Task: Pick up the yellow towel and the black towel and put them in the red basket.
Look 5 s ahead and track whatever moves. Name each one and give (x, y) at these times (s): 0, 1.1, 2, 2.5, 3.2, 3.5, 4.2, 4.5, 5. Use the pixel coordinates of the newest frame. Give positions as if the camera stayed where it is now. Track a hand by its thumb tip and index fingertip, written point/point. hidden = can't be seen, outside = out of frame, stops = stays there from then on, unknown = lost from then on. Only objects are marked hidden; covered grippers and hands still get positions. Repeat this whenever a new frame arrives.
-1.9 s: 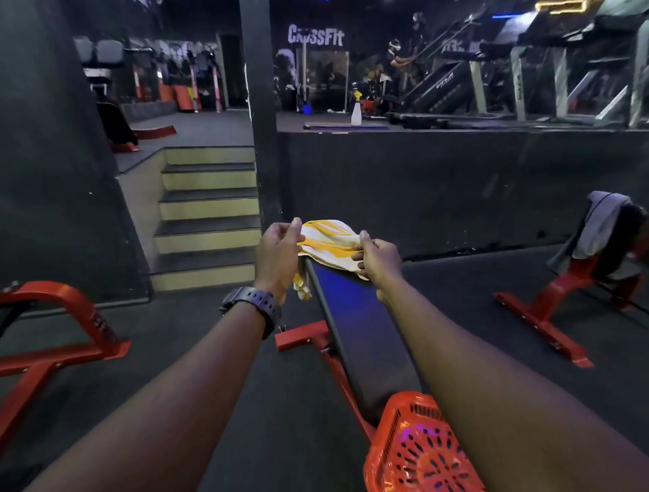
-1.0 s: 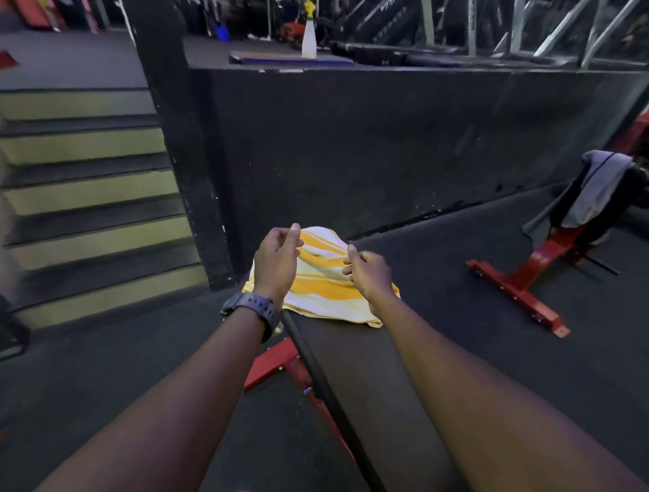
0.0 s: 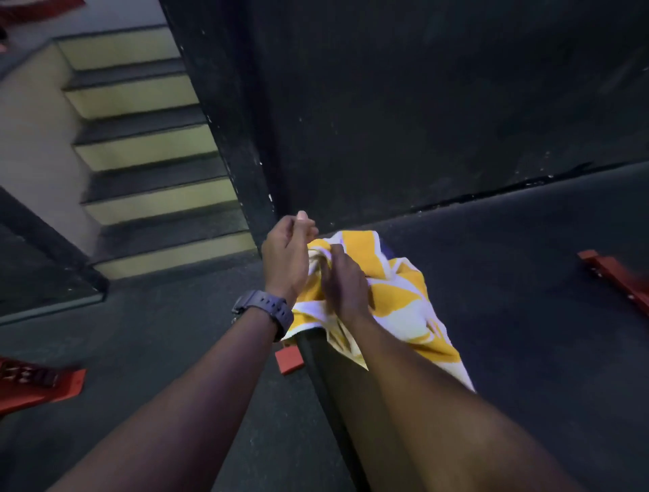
yellow and white striped towel: (377, 297) hidden outside outside outside hidden hidden hidden hidden

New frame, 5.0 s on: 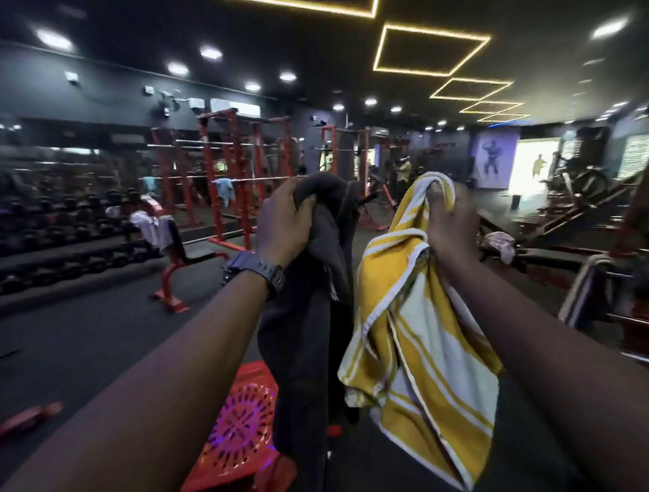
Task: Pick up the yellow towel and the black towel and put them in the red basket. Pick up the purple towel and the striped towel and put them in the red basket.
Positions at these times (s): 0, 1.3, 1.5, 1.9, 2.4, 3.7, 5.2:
yellow and white striped towel: (421, 335) (349, 264) (341, 270) (326, 292) (325, 344) hidden hidden
black towel: (309, 314) (314, 267) (311, 274) (307, 288) (312, 341) hidden hidden
left hand: (309, 197)/(309, 187) (314, 224)/(313, 223) (311, 236)/(310, 233) (306, 268)/(306, 265) (311, 337)/(309, 332) (410, 190)/(411, 193) (484, 192)/(491, 202)
right hand: (432, 187)/(431, 192) (341, 214)/(340, 219) (334, 227)/(335, 232) (323, 262)/(324, 267) (322, 329)/(324, 332) (444, 190)/(435, 200) (529, 212)/(518, 222)

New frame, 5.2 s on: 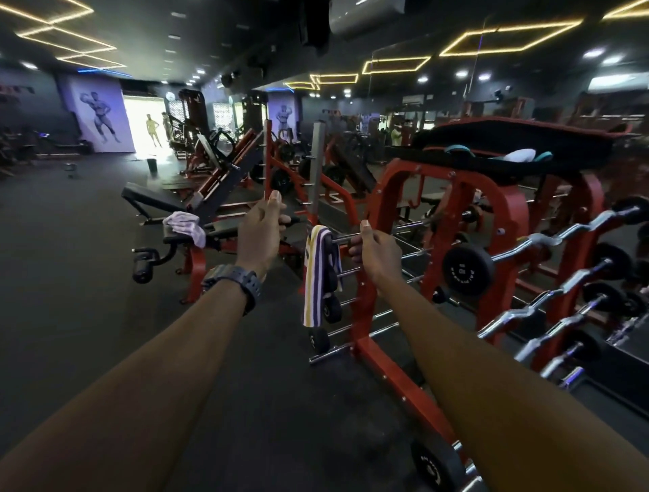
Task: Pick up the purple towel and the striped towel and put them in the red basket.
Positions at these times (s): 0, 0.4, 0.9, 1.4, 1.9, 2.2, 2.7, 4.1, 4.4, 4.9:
dark purple, white and yellow striped towel: (319, 272) (319, 272) (319, 272) (319, 272) (314, 264) (307, 227) (253, 184) (208, 191) (206, 201) (205, 216)
left hand: (273, 190)/(288, 209) (283, 185)/(292, 197) (289, 178)/(294, 186) (302, 189)/(306, 197) (311, 192)/(315, 199) (295, 176)/(300, 182) (220, 150)/(222, 154) (177, 165)/(179, 170) (178, 175)/(179, 179) (181, 198)/(182, 202)
right hand: (364, 220)/(349, 242) (336, 199)/(326, 215) (325, 191)/(319, 203) (321, 200)/(318, 210) (311, 233)/(315, 231) (306, 192)/(310, 196) (252, 153)/(255, 157) (206, 171)/(209, 173) (202, 181)/(205, 182) (196, 198)/(199, 199)

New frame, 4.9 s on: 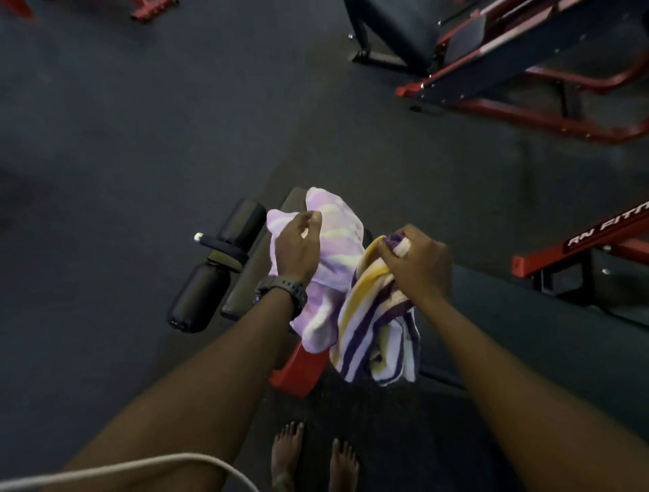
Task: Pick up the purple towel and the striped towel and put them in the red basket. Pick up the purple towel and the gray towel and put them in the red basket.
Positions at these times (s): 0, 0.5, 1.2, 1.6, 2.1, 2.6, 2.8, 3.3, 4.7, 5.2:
left hand: (317, 214)/(320, 219) (332, 225)/(324, 221) unknown
right hand: (381, 238)/(394, 243) (374, 221)/(386, 229) unknown

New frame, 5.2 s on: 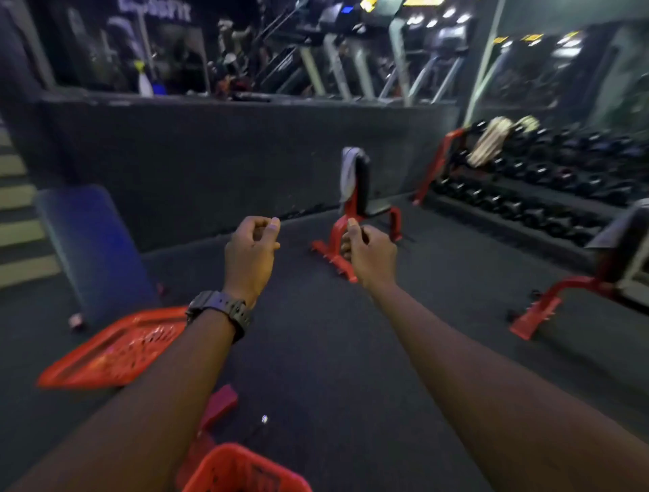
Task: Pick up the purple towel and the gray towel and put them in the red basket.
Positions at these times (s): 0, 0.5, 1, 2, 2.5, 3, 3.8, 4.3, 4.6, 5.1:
gray towel: (627, 233) (627, 233) (627, 233) (627, 233) (627, 233) (627, 233) (627, 233) (627, 233) (623, 234) outside
left hand: (274, 221)/(277, 229) (546, 150)/(538, 174) outside outside outside outside (645, 147)/(647, 155) (639, 151)/(640, 160) (645, 153)/(646, 163) (643, 127)/(645, 135)
right hand: (351, 221)/(343, 245) outside outside outside outside outside outside (644, 189)/outside (639, 203)/(643, 201) outside

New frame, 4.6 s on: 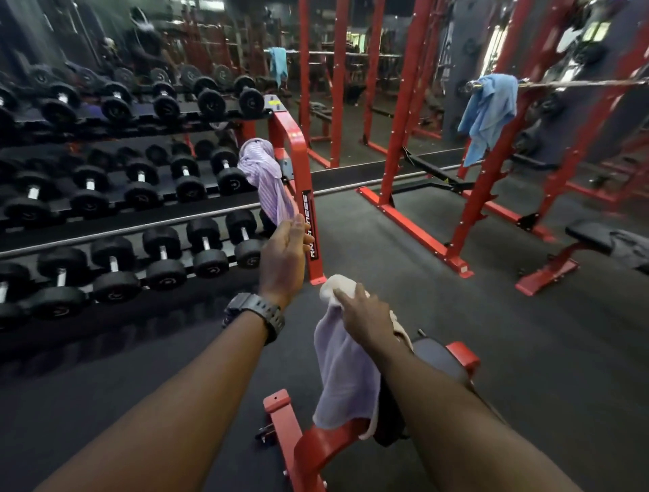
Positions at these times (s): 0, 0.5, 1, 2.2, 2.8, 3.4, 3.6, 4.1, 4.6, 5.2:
gray towel: (345, 355) (327, 223) (262, 192) (268, 159) (279, 172) (285, 175) (289, 165) (308, 108) (297, 102) (43, 274)
purple towel with thin white stripes: (267, 180) (267, 180) (267, 180) (267, 180) (267, 180) (255, 159) (258, 151) (257, 82) (262, 80) (158, 206)
left hand: (298, 216)/(312, 237) (215, 115)/(238, 142) (121, 61)/(143, 85) (217, 84)/(225, 97) (260, 133)/(259, 135) (269, 153)/(267, 154) (265, 133)/(263, 134) (279, 55)/(276, 53) (275, 18)/(269, 14) (74, 42)/(104, 40)
right hand: (343, 309)/(337, 294) (327, 137)/(333, 147) (249, 94)/(258, 105) (253, 104)/(259, 106) (270, 134)/(273, 133) (279, 137)/(282, 137) (284, 125)/(288, 126) (303, 59)/(308, 62) (281, 12)/(287, 15) outside

